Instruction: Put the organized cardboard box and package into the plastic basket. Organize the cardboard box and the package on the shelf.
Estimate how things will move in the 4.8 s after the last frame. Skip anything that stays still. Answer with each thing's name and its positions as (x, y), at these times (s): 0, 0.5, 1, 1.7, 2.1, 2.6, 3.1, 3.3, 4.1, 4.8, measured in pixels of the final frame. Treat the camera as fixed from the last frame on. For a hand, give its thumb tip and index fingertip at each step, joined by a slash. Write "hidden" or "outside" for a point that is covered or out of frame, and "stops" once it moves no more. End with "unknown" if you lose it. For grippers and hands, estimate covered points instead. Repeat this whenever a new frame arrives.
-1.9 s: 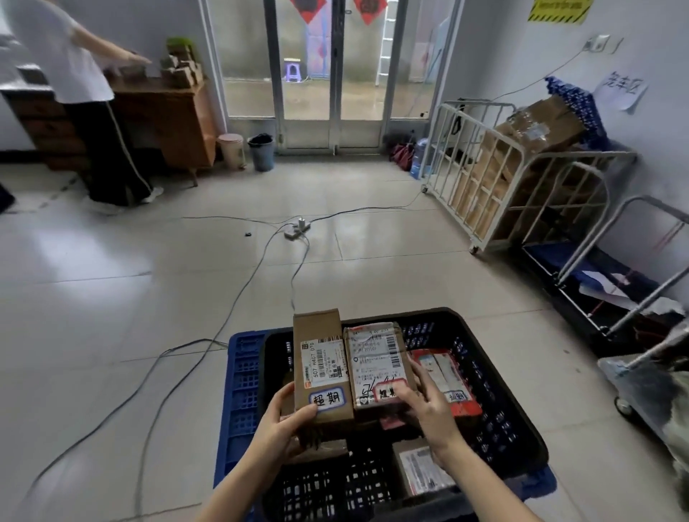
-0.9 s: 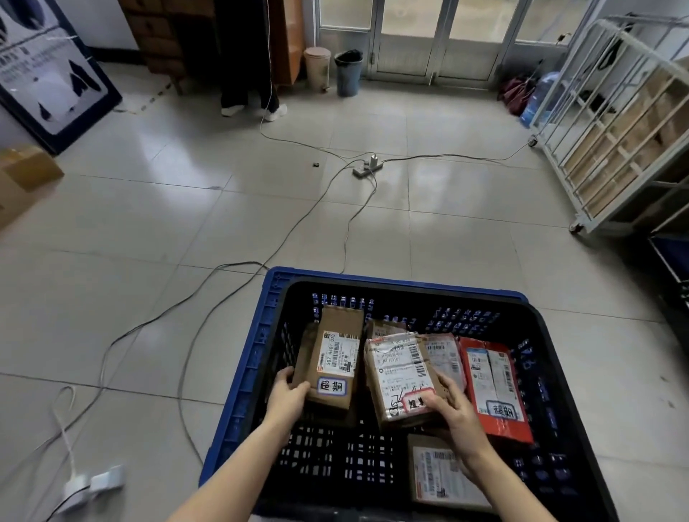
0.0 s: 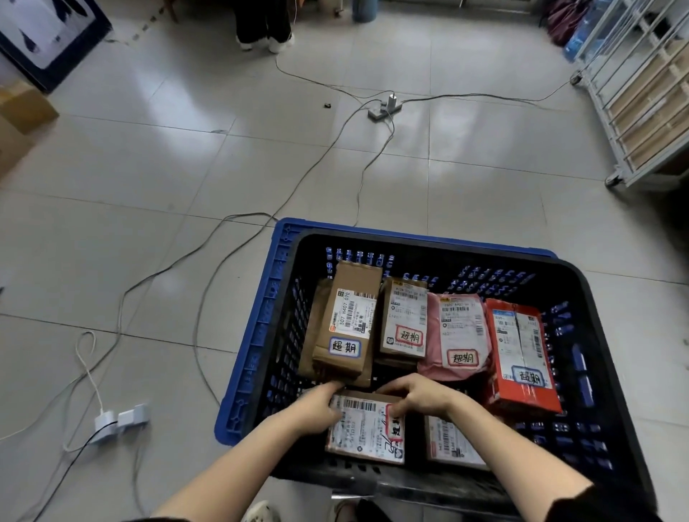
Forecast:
left hand: (341, 408)/(350, 385) (344, 413)/(350, 391) (370, 418)/(367, 384) outside/(477, 473) outside unknown
right hand: (395, 416)/(379, 395) (391, 411)/(382, 388) (403, 420)/(405, 376) outside outside unknown

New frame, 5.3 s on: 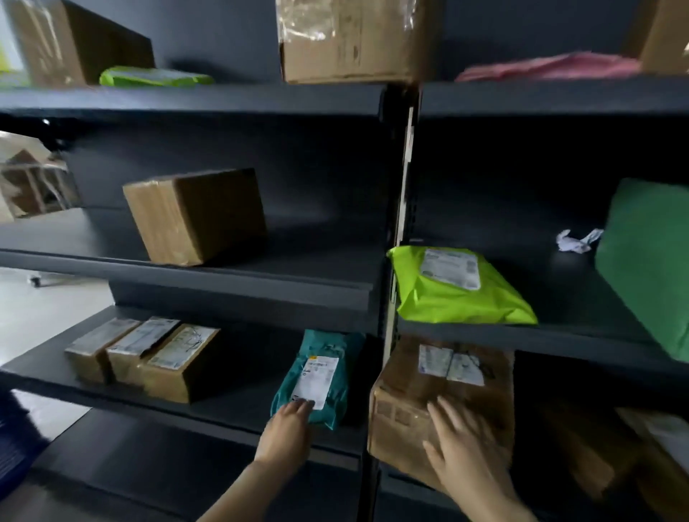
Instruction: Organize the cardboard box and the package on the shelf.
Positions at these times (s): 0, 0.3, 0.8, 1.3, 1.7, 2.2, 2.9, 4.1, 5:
teal mailer package: (318, 379) (322, 380) (322, 378) (295, 385) (298, 376) (298, 376) (298, 376) (298, 376) hidden
large taped cardboard box with torn label: (441, 409) (445, 404) (450, 406) (447, 405) (442, 404) (425, 399) (396, 385) stops
small brown taped box: (587, 450) (587, 450) (587, 450) (587, 450) (587, 450) (587, 450) (594, 443) (607, 466) (612, 472)
small brown box with white label: (659, 457) (659, 457) (659, 457) (659, 457) (659, 457) (659, 457) (659, 457) outside outside
left hand: (311, 418)/(313, 391) (300, 410)/(302, 381) (302, 412)/(315, 395) (272, 420)/(284, 398) (403, 430)/(403, 392) (398, 425)/(395, 396) (641, 476)/(635, 434) (611, 451)/(590, 446) outside
right hand: (416, 427)/(421, 386) (412, 479)/(428, 423) (425, 466)/(432, 420) (422, 467)/(428, 424) (417, 445)/(420, 400) (482, 449)/(480, 410) outside (685, 513)/outside outside

